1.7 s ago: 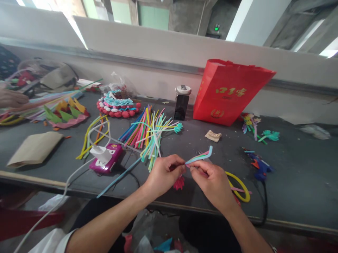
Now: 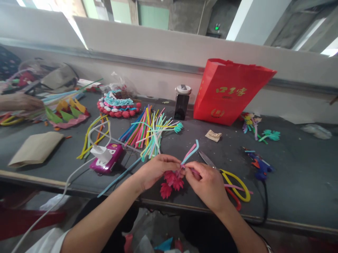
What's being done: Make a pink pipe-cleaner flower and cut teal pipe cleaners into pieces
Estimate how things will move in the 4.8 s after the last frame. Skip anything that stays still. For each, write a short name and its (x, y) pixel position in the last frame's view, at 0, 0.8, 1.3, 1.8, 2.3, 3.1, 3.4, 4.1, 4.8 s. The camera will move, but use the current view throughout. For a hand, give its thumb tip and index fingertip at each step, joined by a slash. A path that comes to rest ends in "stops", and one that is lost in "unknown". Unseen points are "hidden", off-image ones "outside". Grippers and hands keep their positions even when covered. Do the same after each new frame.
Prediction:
pink pipe-cleaner flower bunch with colored stems: (181, 169) (184, 168) (183, 168) (187, 170) (192, 174) (187, 167) (185, 165) (184, 167) (181, 164)
left hand: (183, 167)/(184, 165) (180, 171)/(184, 174) (180, 171)/(184, 172) (183, 171)/(187, 175) (189, 173)/(190, 175) (188, 169)/(187, 170) (188, 166)/(186, 167) (188, 166)/(187, 166) (183, 160)/(183, 164)
right hand: (188, 169)/(184, 171) (188, 170)/(186, 176) (189, 171)/(183, 172) (190, 169)/(190, 170) (190, 168)/(195, 175) (199, 163)/(195, 164) (201, 165)/(200, 162) (194, 165)/(191, 164) (187, 169)/(182, 164)

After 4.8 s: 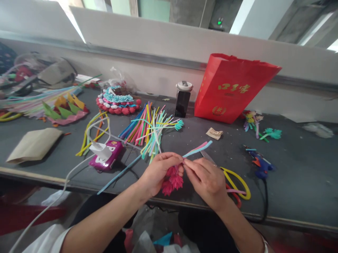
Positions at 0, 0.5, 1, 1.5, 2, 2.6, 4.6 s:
left hand: (184, 158)/(184, 162) (184, 160)/(184, 160) (186, 160)/(186, 160) (187, 163)/(187, 163) (186, 163)/(187, 166) (188, 167)/(187, 171) (188, 161)/(189, 164)
right hand: (187, 167)/(183, 162) (198, 163)/(193, 159) (192, 165)/(188, 159) (193, 161)/(191, 162) (202, 159)/(200, 157) (191, 168)/(190, 169) (198, 160)/(195, 166)

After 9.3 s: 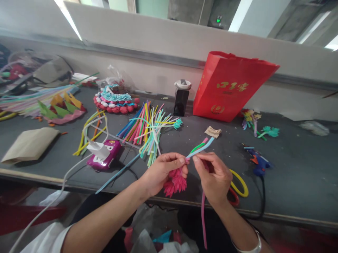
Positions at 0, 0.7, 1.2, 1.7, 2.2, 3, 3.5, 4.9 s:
left hand: (187, 160)/(187, 164) (186, 158)/(184, 156) (186, 158)/(186, 156) (185, 156)/(184, 156) (184, 156)/(183, 160) (185, 156)/(185, 155) (185, 159)/(183, 153) (186, 166)/(184, 174)
right hand: (196, 158)/(195, 159) (193, 162)/(188, 160) (191, 160)/(188, 159) (188, 160)/(185, 158) (186, 164)/(180, 161) (188, 162)/(184, 160) (185, 161)/(184, 161) (186, 168)/(183, 168)

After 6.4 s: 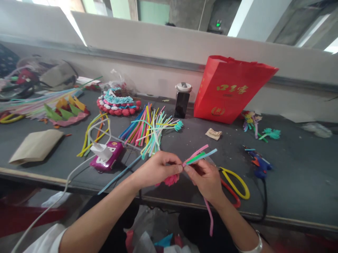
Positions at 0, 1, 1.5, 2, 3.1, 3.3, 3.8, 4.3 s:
pink pipe-cleaner flower bunch with colored stems: (184, 165) (186, 159) (187, 159) (186, 159) (188, 161) (187, 162) (186, 162) (184, 164)
left hand: (186, 167)/(181, 176) (184, 162)/(186, 164) (184, 161)/(186, 163) (185, 160)/(185, 162) (181, 163)/(188, 163) (182, 163)/(188, 165) (186, 163)/(187, 167) (188, 166)/(184, 173)
right hand: (185, 165)/(184, 166) (190, 159)/(192, 170) (189, 159)/(190, 167) (191, 158)/(190, 165) unknown

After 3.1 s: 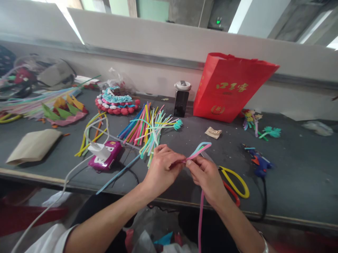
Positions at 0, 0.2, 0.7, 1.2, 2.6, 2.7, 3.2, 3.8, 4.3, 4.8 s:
left hand: (180, 163)/(187, 163) (180, 162)/(186, 164) (184, 163)/(186, 166) (186, 165)/(183, 173) (188, 167)/(187, 172) (189, 166)/(188, 171) (186, 162)/(186, 165) (182, 165)/(188, 168) (186, 169)/(188, 168) (188, 164)/(185, 165)

